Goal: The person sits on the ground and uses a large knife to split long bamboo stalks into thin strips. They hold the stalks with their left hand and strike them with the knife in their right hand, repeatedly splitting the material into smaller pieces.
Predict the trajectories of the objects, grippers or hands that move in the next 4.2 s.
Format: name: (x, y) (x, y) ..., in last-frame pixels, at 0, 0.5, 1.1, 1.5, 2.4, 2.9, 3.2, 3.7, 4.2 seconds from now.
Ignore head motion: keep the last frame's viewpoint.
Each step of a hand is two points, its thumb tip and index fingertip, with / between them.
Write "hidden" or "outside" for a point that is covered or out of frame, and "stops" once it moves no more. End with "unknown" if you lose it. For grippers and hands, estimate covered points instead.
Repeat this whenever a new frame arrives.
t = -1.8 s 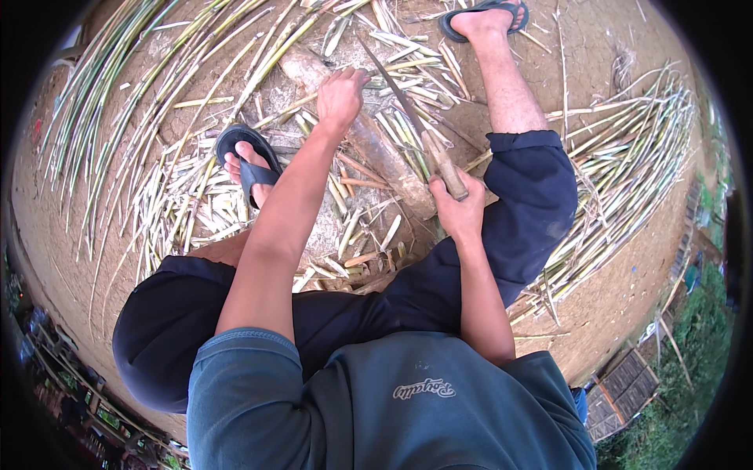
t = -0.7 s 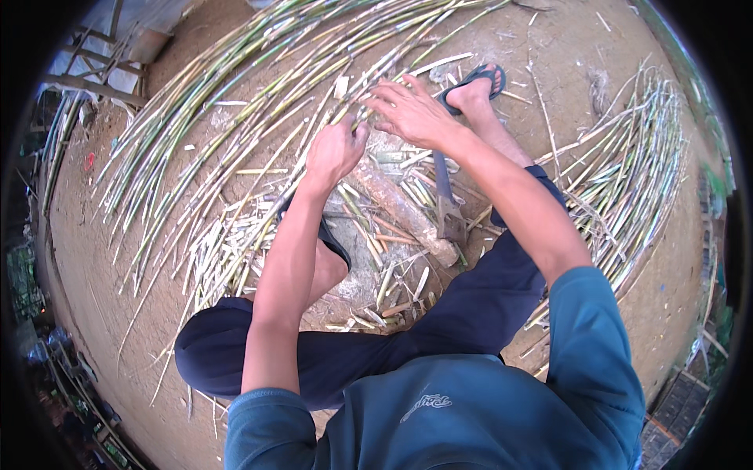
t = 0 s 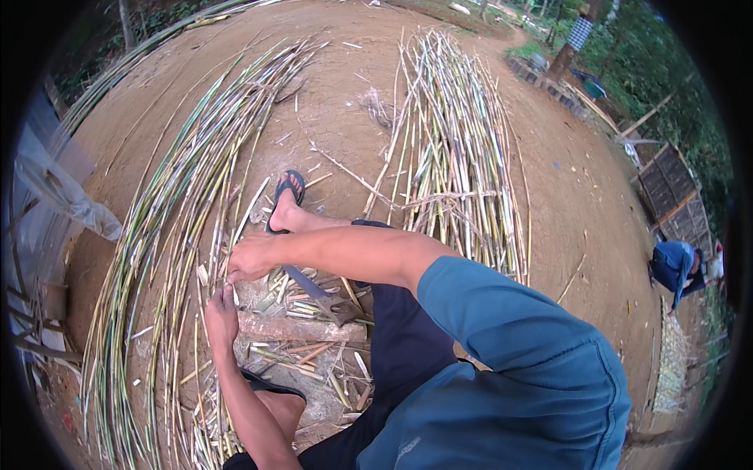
large knife with wooden handle: (318, 294) (318, 294) (318, 294) (318, 294) (318, 294) (318, 294) (318, 294) (318, 294) (299, 293)
long yellow-green bamboo stalk: (227, 288) (195, 302) (210, 343) stops
long yellowish bamboo stalk: hidden hidden hidden (171, 367) (198, 348) (193, 389) (205, 404) (222, 374) (243, 356)
left hand: (229, 287)/(230, 296) (193, 313)/(200, 322) (186, 369)/(184, 371) (170, 377)/(163, 377) (201, 335)/(198, 347) outside outside (169, 420)/(159, 413) (249, 330)/(242, 326)
right hand: (235, 285)/(244, 277) (209, 287)/(216, 288) (305, 340)/(313, 340) (319, 341)/(325, 337) (322, 348)/(320, 341) (233, 277)/(234, 284) (231, 210)/(226, 216) (209, 329)/(212, 335) (343, 320)/(340, 319)

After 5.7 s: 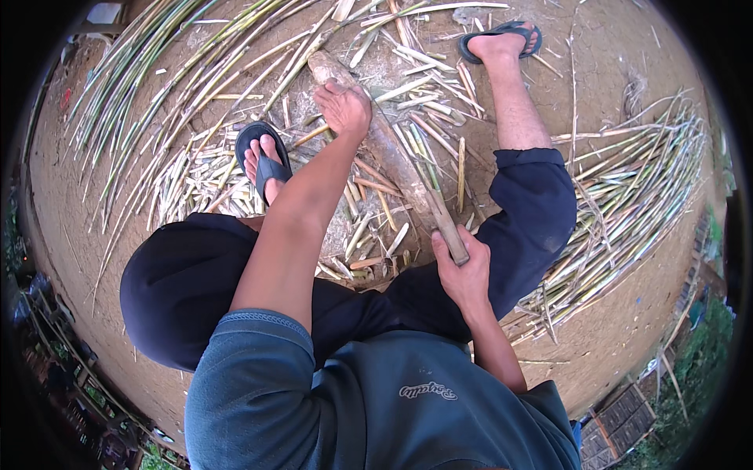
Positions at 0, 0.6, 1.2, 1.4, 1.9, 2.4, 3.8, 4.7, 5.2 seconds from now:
large knife with wooden handle: (431, 190) (429, 172) (428, 168) (438, 191) (415, 146) (417, 154) (411, 152) (420, 175) (406, 154)
long yellowish bamboo stalk: (300, 141) (302, 140) (306, 138) (306, 139) (304, 138) (307, 141) (308, 126) (310, 129) (315, 147)
left hand: (357, 87)/(334, 87) (354, 83)/(333, 82) (355, 82)/(330, 83) (353, 82)/(328, 83) (359, 82)/(331, 85) (360, 83)/(333, 87) (338, 133)/(326, 138) (336, 136)/(323, 139) (348, 144)/(339, 141)
right hand: (436, 235)/(446, 243) (442, 230)/(441, 231) (440, 224)/(443, 227) (447, 240)/(448, 242) (433, 205)/(437, 212) (432, 202)/(435, 205) (428, 200)/(432, 204) (431, 221)/(437, 226) (417, 202)/(423, 205)

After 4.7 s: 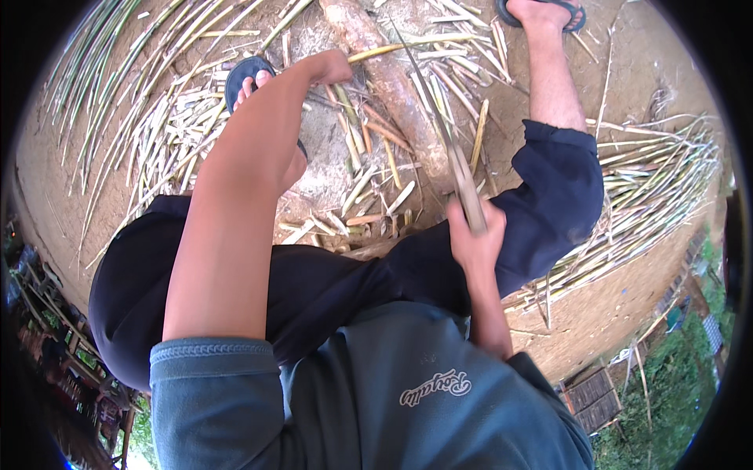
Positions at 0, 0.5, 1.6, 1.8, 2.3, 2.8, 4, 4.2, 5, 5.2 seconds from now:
large knife with wooden handle: (448, 139) (434, 112) (436, 136) (433, 120) (437, 147) (442, 150) (430, 117) (446, 169) (432, 116) (430, 98)
long yellowish bamboo stalk: (312, 68) (313, 87) (315, 84) (311, 86) (313, 83) (321, 82) (322, 81) (321, 75) (322, 73) (319, 66)
left hand: (342, 78)/(326, 80) (356, 87)/(345, 84) (353, 74)/(347, 74) (354, 75)/(348, 74) (353, 72)/(346, 72) (348, 66)/(342, 67) (350, 66)/(345, 66) (346, 63)/(341, 62) (348, 70)/(344, 69) (349, 64)/(344, 59)
right hand: (450, 190)/(454, 196) (434, 165)/(439, 169) (434, 190)/(438, 197) (431, 181)/(436, 188) (433, 201)/(437, 198) (440, 200)/(444, 196) (428, 172)/(436, 172) (440, 210)/(445, 203) (428, 168)/(432, 168) (431, 152)/(434, 153)

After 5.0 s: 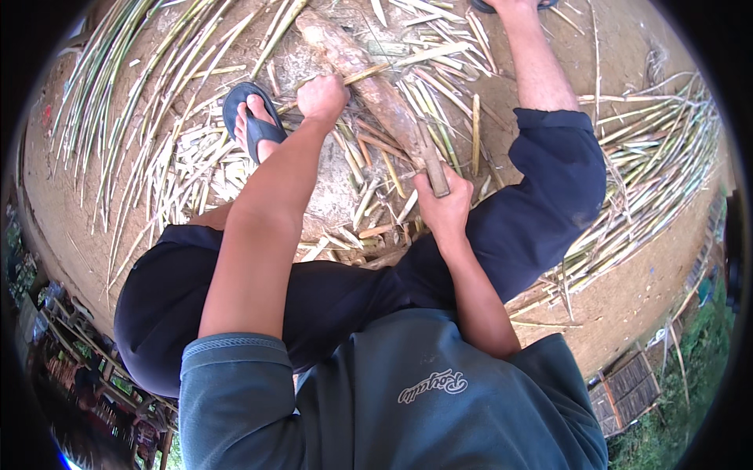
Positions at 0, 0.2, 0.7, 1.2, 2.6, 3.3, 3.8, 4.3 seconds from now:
large knife with wooden handle: (418, 120) (412, 102) (413, 109) (418, 116) (444, 151) (486, 150) (486, 145) (482, 134)
long yellowish bamboo stalk: (294, 102) (288, 97) (275, 116) (275, 112) (287, 103) (258, 49) (258, 49) hidden
left hand: (336, 87)/(333, 87) (335, 81)/(330, 77) (341, 75)/(326, 72) (340, 73)/(330, 76) (336, 68)/(323, 68) (258, 30)/(256, 32) outside/(270, 4) (278, 31)/(269, 26)
right hand: (422, 171)/(427, 171) (422, 155)/(426, 156) (418, 154)/(424, 156) (431, 175)/(438, 181) (458, 211)/(461, 213) (472, 197)/(474, 205) (476, 193)/(475, 197) (469, 191)/(470, 202)

